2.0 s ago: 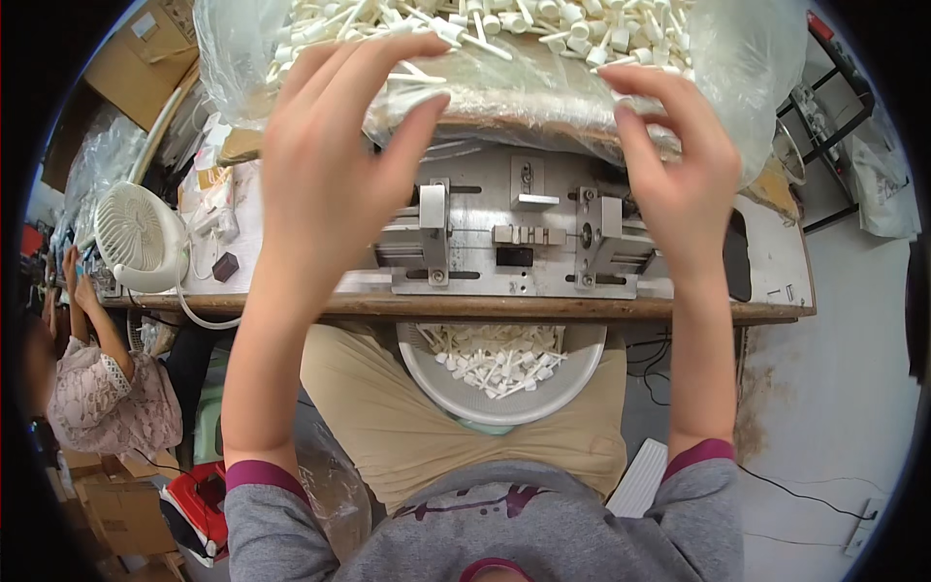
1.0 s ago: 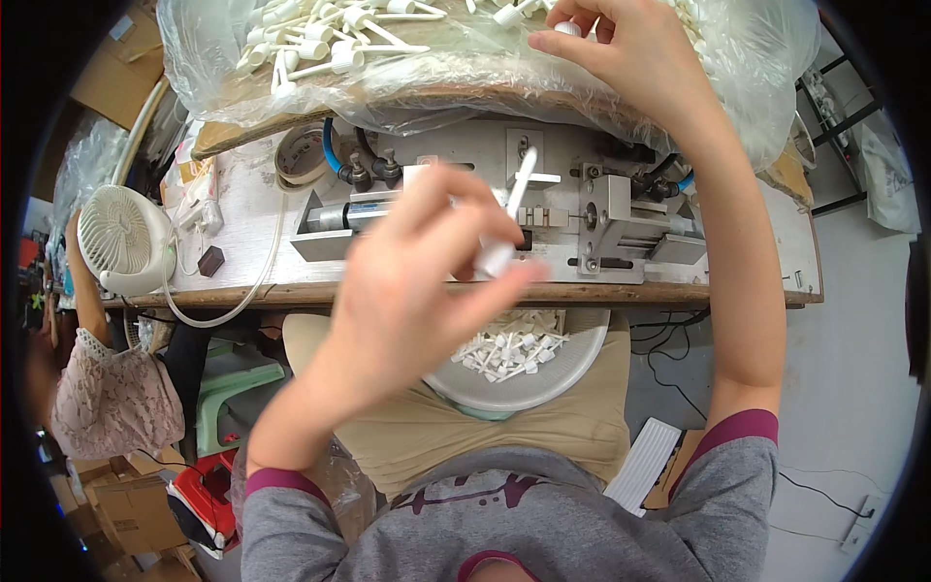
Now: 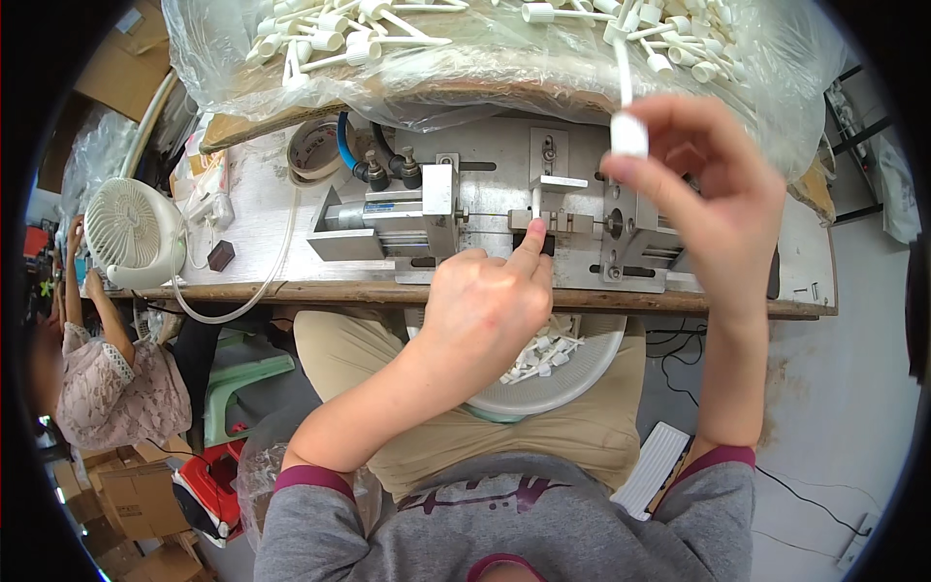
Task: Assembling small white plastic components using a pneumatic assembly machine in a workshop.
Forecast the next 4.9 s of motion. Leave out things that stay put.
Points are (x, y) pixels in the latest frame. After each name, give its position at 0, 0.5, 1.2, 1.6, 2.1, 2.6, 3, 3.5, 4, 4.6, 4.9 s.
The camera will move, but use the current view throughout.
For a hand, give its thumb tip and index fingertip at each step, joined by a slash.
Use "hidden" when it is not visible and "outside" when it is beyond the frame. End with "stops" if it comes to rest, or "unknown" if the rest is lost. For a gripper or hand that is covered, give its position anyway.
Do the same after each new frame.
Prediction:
white plastic cap with stem: (537, 204) (535, 254) hidden hidden hidden hidden hidden hidden hidden hidden hidden
white plastic cap with stem: (627, 109) (577, 263) (539, 202) hidden hidden hidden hidden hidden hidden hidden hidden
white plastic cap with stem: hidden hidden hidden (537, 226) (538, 208) (520, 295) hidden hidden hidden hidden hidden
white plastic cap with stem: hidden hidden hidden hidden (562, 56) (548, 252) (540, 204) hidden hidden hidden hidden
white plastic cap with stem: hidden hidden hidden hidden hidden hidden (361, 34) (526, 216) (544, 206) hidden hidden
white plastic cap with stem: hidden hidden hidden hidden hidden hidden hidden hidden hidden (536, 237) (537, 208)
left hand: (522, 289)/(531, 264) (434, 69)/(436, 33) (454, 23)/(441, 12) (526, 309)/(536, 279) (524, 290)/(537, 264) (352, 33)/(315, 44) (463, 48)/(423, 39) (519, 300)/(530, 265) (527, 292)/(541, 262) (324, 37)/(334, 12) (374, 29)/(379, 9)
right hand: (616, 169)/(625, 116) (571, 308)/(582, 280) (533, 292)/(542, 264) (566, 3)/outside (548, 85)/(561, 72) (557, 302)/(558, 277) (547, 290)/(546, 269) (645, 65)/(656, 41) (599, 40)/(607, 25) (536, 304)/(539, 281) (551, 295)/(551, 284)

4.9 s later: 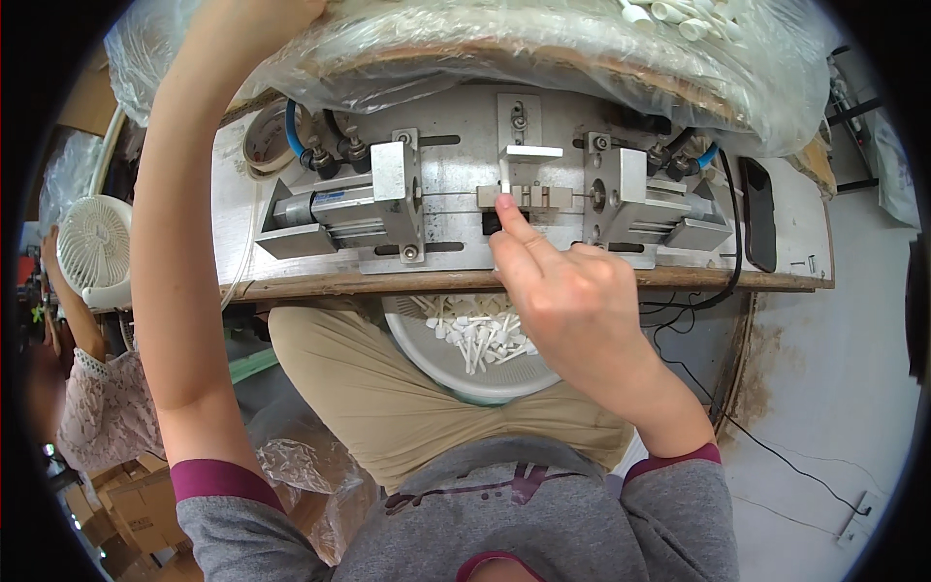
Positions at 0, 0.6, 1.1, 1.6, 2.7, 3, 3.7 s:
white plastic cap with stem: hidden (512, 55) (506, 187) (505, 179) hidden hidden hidden
white plastic cap with stem: hidden hidden (583, 3) (586, 49) (505, 217) hidden hidden
white plastic cap with stem: hidden hidden hidden hidden outside (492, 211) (507, 181)
left hand: (313, 9)/outside (475, 161)/(556, 92) (495, 277)/(507, 243) (499, 274)/(511, 240) (386, 17)/outside (485, 286)/(493, 233) (503, 274)/(507, 243)
right hand: (526, 276)/(525, 264) (638, 12)/outside (582, 9)/(587, 12) (586, 86)/(570, 26) (518, 256)/(530, 218) outside (594, 99)/(602, 63)

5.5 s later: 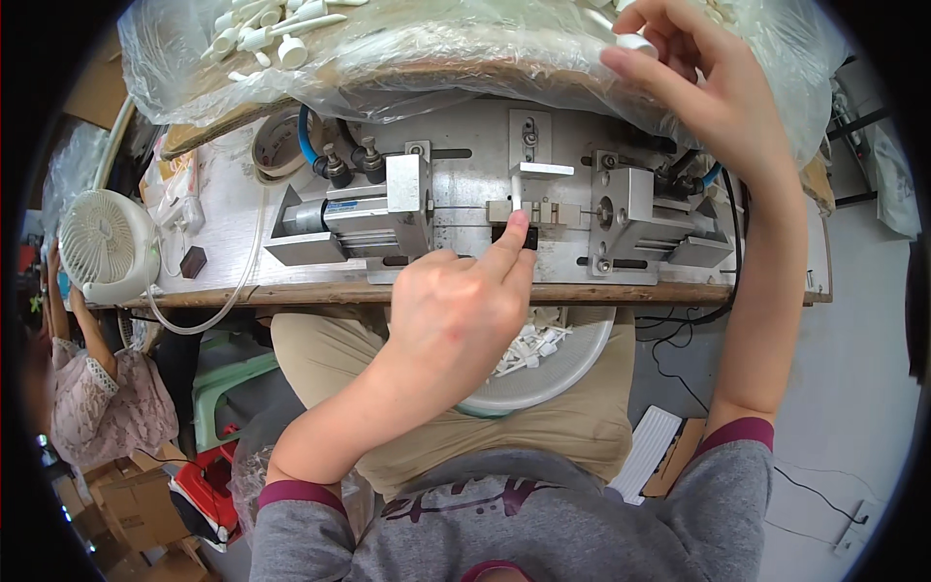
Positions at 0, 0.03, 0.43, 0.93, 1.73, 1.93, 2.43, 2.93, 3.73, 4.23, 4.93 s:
white plastic cap with stem: (516, 196) (518, 197) (523, 254) hidden hidden hidden hidden hidden hidden hidden hidden
white plastic cap with stem: (628, 39) (629, 44) (572, 229) (513, 193) hidden hidden hidden hidden hidden hidden hidden
white plastic cap with stem: hidden hidden hidden hidden outside (473, 67) (509, 212) (517, 194) hidden hidden hidden
white plastic cap with stem: hidden hidden hidden hidden outside outside (534, 3) (645, 60) (514, 193) hidden hidden
white plastic cap with stem: hidden hidden hidden hidden hidden hidden hidden hidden outside (517, 214) (516, 243)
white plastic cap with stem: hidden hidden hidden hidden hidden hidden hidden hidden hidden (647, 22) (579, 210)
left hand: (506, 290)/(516, 259) (506, 289)/(516, 259) (440, 53)/(432, 17) outside outside (473, 122)/(486, 72) (504, 308)/(512, 276) (506, 288)/(515, 257) (519, 16)/outside (505, 303)/(516, 270) (495, 206)/(501, 160)
right hand: (627, 64)/(636, 46) (627, 73)/(629, 50) (573, 284)/(582, 256) (524, 292)/(530, 266) outside outside (559, 8)/outside (628, 92)/(627, 52) (518, 289)/(526, 265) (648, 28)/(669, 8) (575, 266)/(576, 227)

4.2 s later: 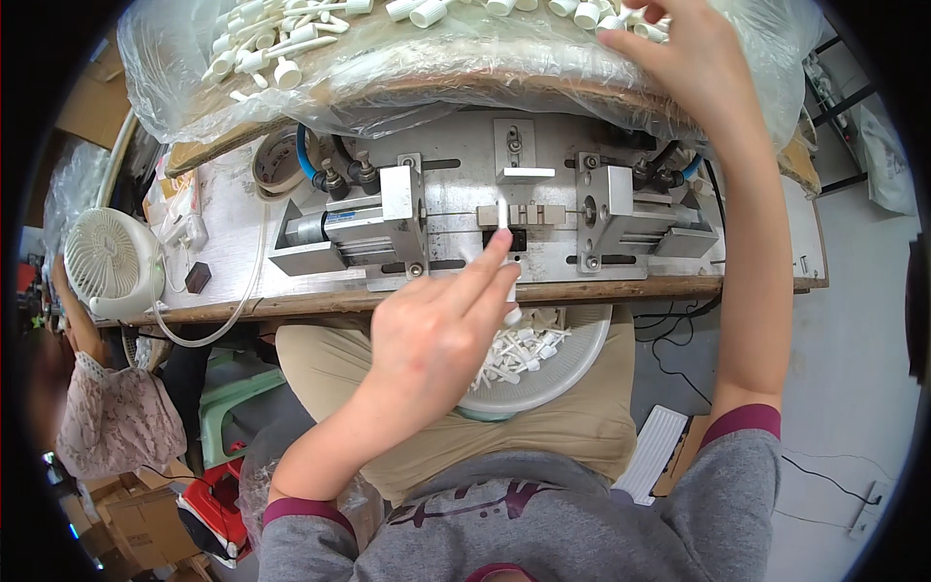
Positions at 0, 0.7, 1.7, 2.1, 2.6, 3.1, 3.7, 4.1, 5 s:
white plastic cap with stem: (503, 218) (500, 243) hidden hidden hidden hidden hidden hidden hidden
white plastic cap with stem: (612, 25) (556, 208) (498, 281) hidden hidden hidden hidden hidden hidden
white plastic cap with stem: hidden hidden (495, 174) (501, 203) (501, 219) hidden hidden hidden hidden
white plastic cap with stem: hidden hidden hidden (560, 22) (544, 212) (502, 200) hidden hidden hidden
white plastic cap with stem: hidden hidden hidden hidden hidden hidden hidden (550, 62) (584, 207)
left hand: (497, 304)/(505, 271) (479, 210)/(482, 167) (479, 239)/(492, 178) (499, 293)/(507, 263) (498, 249)/(496, 211) (497, 29)/(487, 6) (502, 305)/(511, 271) (503, 291)/(508, 260) (436, 42)/outside
right hand: (617, 30)/(636, 8) (560, 263)/(556, 225) (621, 53)/(632, 28) (557, 29)/(569, 15) (551, 268)/(546, 225) (517, 286)/(513, 264) (539, 6)/(578, 11) (533, 86)/(544, 79) (558, 258)/(577, 224)

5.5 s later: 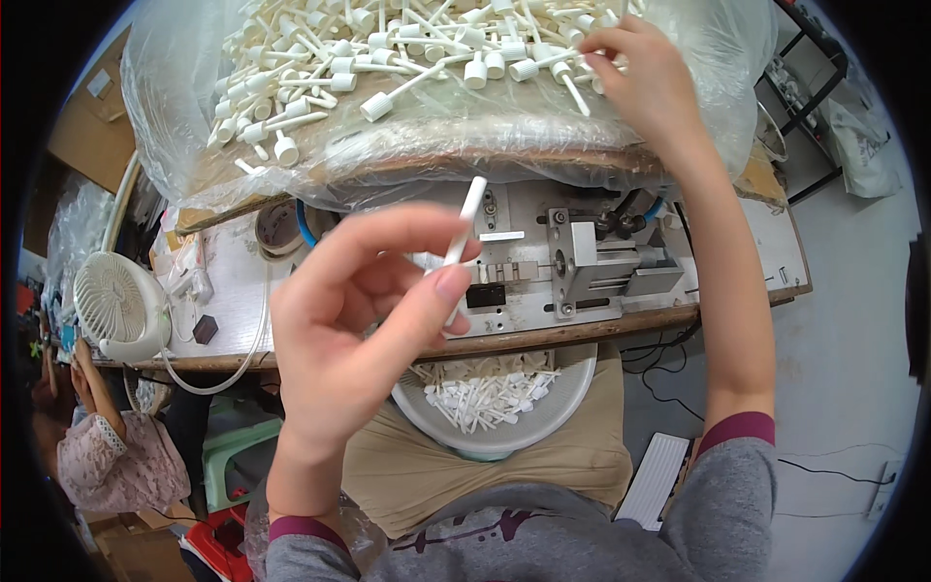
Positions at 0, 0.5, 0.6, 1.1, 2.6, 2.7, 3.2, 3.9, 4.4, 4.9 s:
white plastic cap with stem: (460, 244) (441, 306) (448, 310) (455, 300) (488, 312) (482, 285) (488, 259) hidden hidden hidden
white plastic cap with stem: hidden hidden hidden hidden (534, 123) (534, 123) (533, 130) (478, 261) (477, 299) hidden
white plastic cap with stem: hidden hidden hidden hidden hidden hidden hidden hidden (449, 255) (479, 257)
left hand: (450, 279)/(450, 225) (440, 351)/(434, 326) (444, 353)/(440, 331) (470, 355)/(461, 305) (480, 384)/(481, 346) (484, 368)/(486, 335) (489, 341)/(493, 313) (401, 109)/(395, 90) (438, 314)/(451, 262) (487, 339)/(487, 317)
right hand: (589, 57)/(586, 48) (561, 58)/(558, 54) (564, 57)/(561, 52) (557, 60)/(541, 63) (520, 248)/(510, 214) (551, 173)/(547, 129) (526, 171)/(530, 142) (499, 342)/(500, 325) (497, 248)/(508, 226) (474, 95)/(488, 77)

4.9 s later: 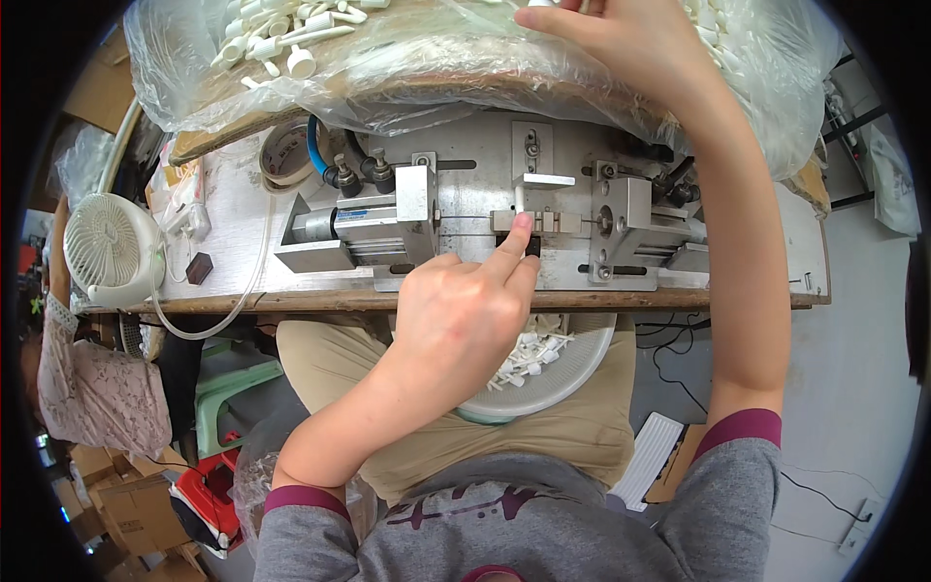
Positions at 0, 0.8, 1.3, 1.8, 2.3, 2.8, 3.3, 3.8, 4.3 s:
white plastic cap with stem: (540, 4) (509, 198) hidden hidden hidden hidden hidden hidden hidden
white plastic cap with stem: hidden hidden hidden hidden hidden (549, 185) (565, 227) (538, 232) (523, 204)
left hand: (516, 295)/(521, 270) outside (476, 10)/(483, 2) outside (581, 96)/(560, 64) (559, 230)/(539, 186) (568, 268)/(556, 231) (539, 333)/(543, 304) (520, 291)/(525, 260)
right hand: (540, 21)/(557, 7) (522, 296)/(524, 271) (538, 292)/(537, 235) outside outside outside outside (615, 25)/outside (631, 122)/(645, 80)

